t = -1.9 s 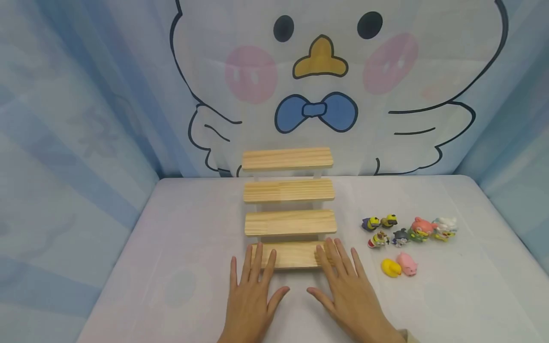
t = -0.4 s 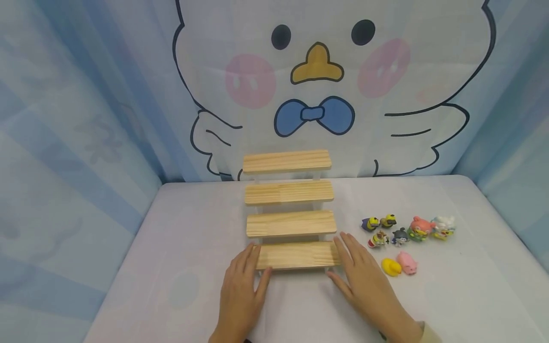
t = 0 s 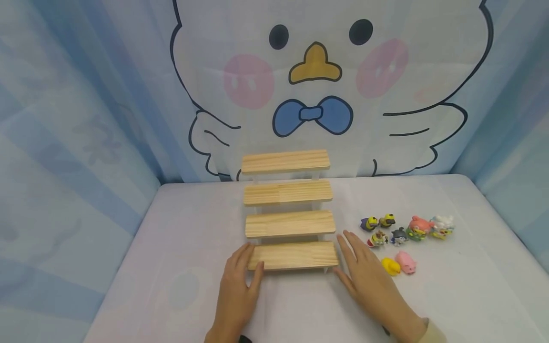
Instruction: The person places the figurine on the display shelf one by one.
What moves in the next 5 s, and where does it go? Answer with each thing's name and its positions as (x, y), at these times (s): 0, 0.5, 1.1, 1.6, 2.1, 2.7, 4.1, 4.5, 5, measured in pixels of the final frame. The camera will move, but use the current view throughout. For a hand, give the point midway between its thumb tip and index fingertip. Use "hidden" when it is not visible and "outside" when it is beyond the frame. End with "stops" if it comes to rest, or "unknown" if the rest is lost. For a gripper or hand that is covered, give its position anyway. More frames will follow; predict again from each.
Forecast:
right hand: (336, 251) (345, 246) (358, 240) (362, 237) (373, 237) (374, 237) (373, 240) (371, 238) (368, 234)

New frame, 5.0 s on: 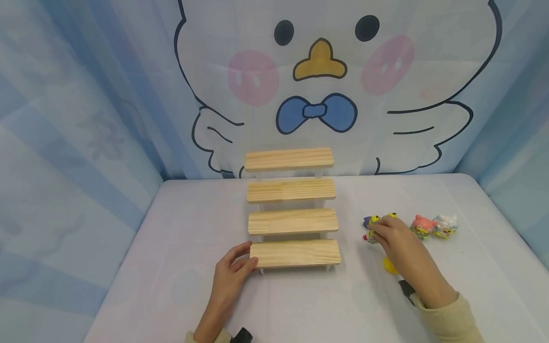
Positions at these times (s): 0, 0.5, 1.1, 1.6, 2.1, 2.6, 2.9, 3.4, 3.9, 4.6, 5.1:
yellow-green figurine with brown hat: (371, 236) (366, 227) (355, 214) (346, 203) (334, 191) (324, 181) (315, 176) (304, 169) (294, 163) (282, 157) (273, 155)
right hand: (371, 232) (366, 224) (355, 210) (346, 198) (333, 187) (321, 178) (314, 174) (301, 165) (290, 157) (277, 151) (268, 149)

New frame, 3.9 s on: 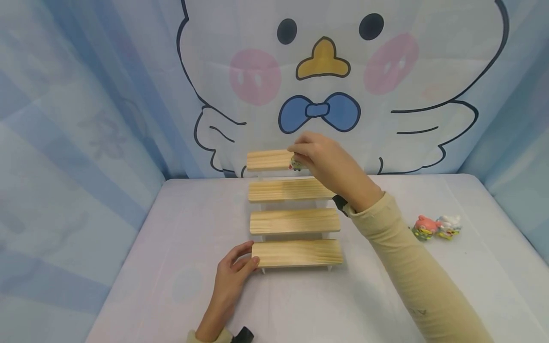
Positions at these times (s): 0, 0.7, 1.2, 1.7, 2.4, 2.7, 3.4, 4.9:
yellow-green figurine with brown hat: (297, 163) (285, 157) (276, 155) stops
right hand: (292, 157) (280, 150) (270, 149) (269, 148) (269, 147) (272, 144) (283, 149) (308, 179)

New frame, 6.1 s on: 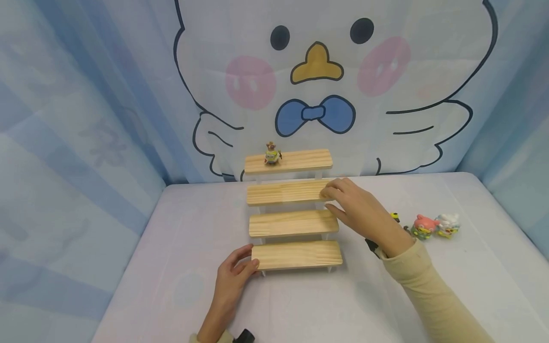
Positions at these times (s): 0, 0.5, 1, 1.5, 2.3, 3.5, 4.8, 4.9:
right hand: (325, 202) (334, 205) (345, 211) (360, 218) (378, 228) (394, 238) (400, 238) (399, 238)

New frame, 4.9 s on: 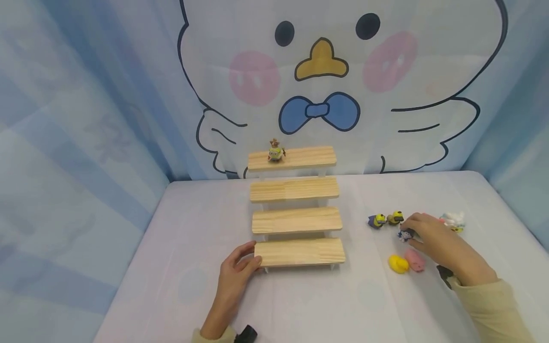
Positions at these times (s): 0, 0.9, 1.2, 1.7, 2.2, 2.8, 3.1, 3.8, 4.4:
dark gray Kuromi figurine: (407, 233) (406, 234) (406, 234) (405, 235) (406, 236) (405, 227) (403, 222) (390, 211) (376, 202)
right hand: (403, 237) (403, 236) (404, 235) (402, 235) (402, 238) (402, 230) (398, 223) (385, 213) (373, 205)

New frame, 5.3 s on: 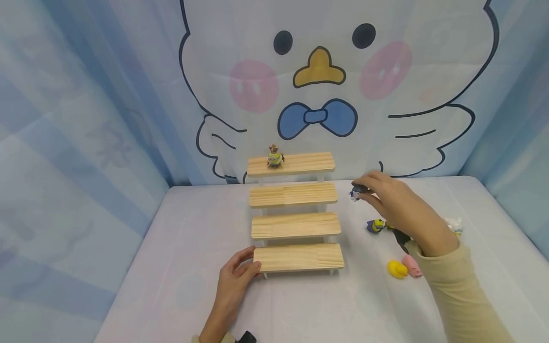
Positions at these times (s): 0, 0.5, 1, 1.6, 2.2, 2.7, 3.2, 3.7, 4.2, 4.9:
dark gray Kuromi figurine: (358, 191) (349, 182) (342, 174) (332, 164) (322, 156) (315, 155) (312, 154) stops
right hand: (357, 193) (348, 184) (341, 176) (332, 166) (321, 156) (314, 155) (311, 153) (310, 153) (310, 150) (323, 153)

